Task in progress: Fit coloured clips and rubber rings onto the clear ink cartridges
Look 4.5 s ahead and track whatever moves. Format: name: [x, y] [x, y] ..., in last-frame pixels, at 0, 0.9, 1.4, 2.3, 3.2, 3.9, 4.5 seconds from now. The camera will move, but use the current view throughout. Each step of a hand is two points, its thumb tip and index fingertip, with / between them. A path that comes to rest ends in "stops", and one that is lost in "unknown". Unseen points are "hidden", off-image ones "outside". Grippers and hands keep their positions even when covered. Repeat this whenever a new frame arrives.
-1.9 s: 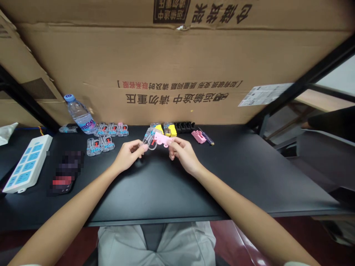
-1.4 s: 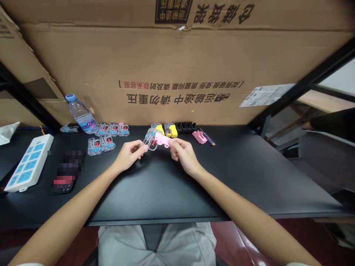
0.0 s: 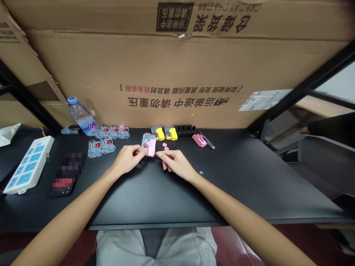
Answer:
clear cartridge with pink clip: [149, 145] [146, 147] [145, 135] stops
clear ink cartridge: [124, 132] [124, 132] [124, 132] [128, 135] [142, 158] [137, 144] [137, 144]
pink plastic clip: [199, 140] [199, 140] [199, 140] [199, 140] [198, 139] [156, 159] [154, 163]
left hand: [147, 150]/[141, 160] [148, 154]/[145, 157] [150, 156]/[151, 142] [134, 147]/[136, 142] [144, 155]/[148, 153] [156, 170]/[155, 149] [155, 175]/[156, 154]
right hand: [156, 154]/[158, 164] [156, 162]/[151, 151] [156, 163]/[151, 155] [157, 163]/[151, 156] [195, 137]/[198, 139] [159, 157]/[160, 162] [164, 155]/[161, 154]

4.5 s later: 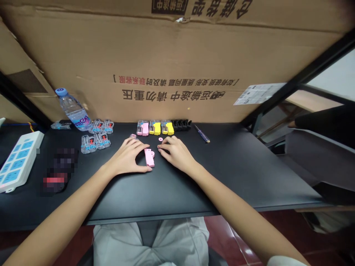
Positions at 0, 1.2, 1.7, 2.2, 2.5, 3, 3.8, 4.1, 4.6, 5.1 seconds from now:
pink plastic clip: [149, 157] [149, 157] [150, 157] [151, 158] [151, 158] [150, 157] [150, 149] [147, 152] [147, 155] [147, 156]
pink rubber ring: [160, 149] [152, 153] [154, 154] [155, 155] [155, 155] [154, 153] hidden hidden hidden hidden
pink rubber ring: [160, 139] [160, 139] [160, 139] [160, 139] [160, 139] [160, 139] [160, 139] [160, 139] [155, 145] [156, 150]
left hand: [151, 169]/[152, 148] [150, 166]/[152, 150] [150, 167]/[154, 145] [151, 168]/[156, 146] [151, 168]/[156, 146] [151, 166]/[155, 145] [151, 161]/[154, 138] [149, 162]/[152, 141] [149, 165]/[150, 145] [149, 166]/[150, 148]
right hand: [159, 149]/[157, 148] [150, 152]/[148, 150] [150, 153]/[155, 147] [152, 155]/[157, 150] [151, 155]/[157, 150] [151, 152]/[153, 151] [154, 154]/[154, 152] [156, 151]/[153, 149] stops

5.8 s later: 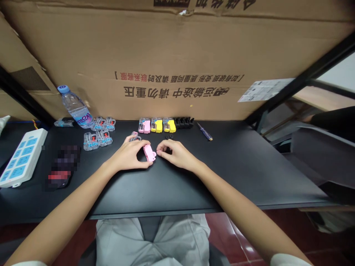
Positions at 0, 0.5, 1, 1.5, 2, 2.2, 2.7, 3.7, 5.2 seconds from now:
clear ink cartridge: [135, 136] [135, 136] [135, 136] [135, 138] [135, 140] [136, 141] [141, 143] [147, 141] [149, 142]
pink plastic clip: [149, 153] [149, 153] [150, 154] [154, 151] [155, 153] [160, 145] stops
left hand: [151, 163]/[151, 146] [152, 163]/[152, 147] [151, 163]/[154, 145] [151, 160]/[156, 140] [152, 164]/[157, 140] [145, 147]/[144, 128] [144, 151]/[136, 150] [153, 149]/[152, 150] [153, 152]/[151, 151]
right hand: [157, 152]/[157, 152] [152, 154]/[151, 153] [152, 153]/[153, 148] [157, 143]/[153, 152] [154, 151]/[150, 150] [159, 141]/[157, 143] [158, 141]/[159, 141] [154, 148]/[156, 142] [153, 149]/[156, 143]

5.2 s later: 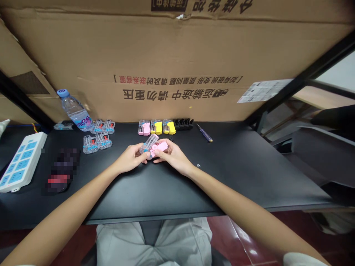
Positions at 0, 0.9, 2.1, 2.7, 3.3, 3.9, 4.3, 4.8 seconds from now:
clear ink cartridge: [149, 145] [149, 145] [147, 143] [148, 137] [148, 141] [148, 134] [136, 129] [128, 133]
pink plastic clip: [159, 149] [159, 148] [156, 145] [159, 138] [155, 144] [159, 137] [142, 132] [132, 136]
left hand: [153, 154]/[151, 154] [152, 154]/[153, 147] [149, 148]/[148, 133] [150, 146]/[146, 151] [151, 150]/[147, 153] [149, 145]/[147, 150] [137, 138]/[135, 144] [127, 135]/[120, 145]
right hand: [153, 151]/[155, 145] [153, 151]/[156, 145] [158, 148]/[158, 134] [160, 140]/[160, 147] [155, 145]/[157, 153] [160, 141]/[161, 151] [156, 147]/[150, 146] [154, 151]/[149, 152]

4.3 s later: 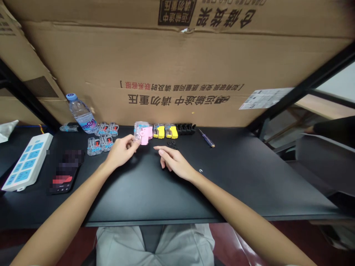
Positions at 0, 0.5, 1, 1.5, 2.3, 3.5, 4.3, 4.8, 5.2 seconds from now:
clear ink cartridge: [139, 132] [131, 136] [135, 134] [137, 131] [135, 130] stops
pink plastic clip: [145, 136] [135, 139] [138, 136] [140, 132] [138, 131] stops
clear ink cartridge: [107, 143] [107, 143] [107, 143] [107, 143] [107, 143] hidden hidden [128, 142] [130, 143]
left hand: [141, 141]/[138, 147] [130, 138]/[123, 148] [136, 148]/[139, 143] [139, 151]/[140, 136] [139, 150]/[140, 137] [134, 141]/[126, 128] [125, 140]/[123, 142] [139, 149]/[135, 153] [139, 148]/[136, 152]
right hand: [159, 150]/[153, 150] [156, 155]/[152, 156] [155, 159]/[151, 160] [156, 159]/[152, 161] [170, 143]/[167, 134] [171, 144]/[168, 137] [182, 139]/[176, 132] [186, 138]/[178, 129] [182, 138]/[179, 135]

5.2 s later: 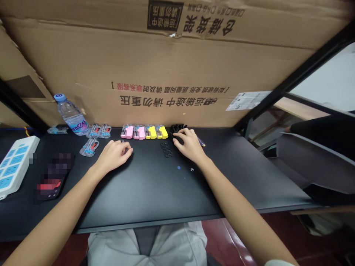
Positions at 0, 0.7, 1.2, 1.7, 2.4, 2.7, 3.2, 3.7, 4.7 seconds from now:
black plastic clip: [175, 131] [153, 152] [148, 162] [148, 163] [148, 163] [148, 162] stops
black rubber ring: hidden hidden [166, 146] [157, 161] [152, 157] [152, 157] [151, 158] hidden hidden
left hand: [132, 149]/[129, 153] [151, 167]/[148, 141] [149, 174]/[148, 158] [150, 176]/[149, 157] [152, 175]/[149, 156] [152, 175]/[150, 156] [152, 174]/[150, 156] [152, 165]/[149, 154] [149, 169]/[148, 151]
right hand: [174, 139]/[171, 135] [155, 150]/[155, 138] [165, 147]/[165, 150] [159, 161]/[158, 162] [153, 157]/[150, 156] [150, 158]/[150, 155] [152, 157]/[151, 155] [153, 160]/[146, 153] [169, 145]/[167, 146]

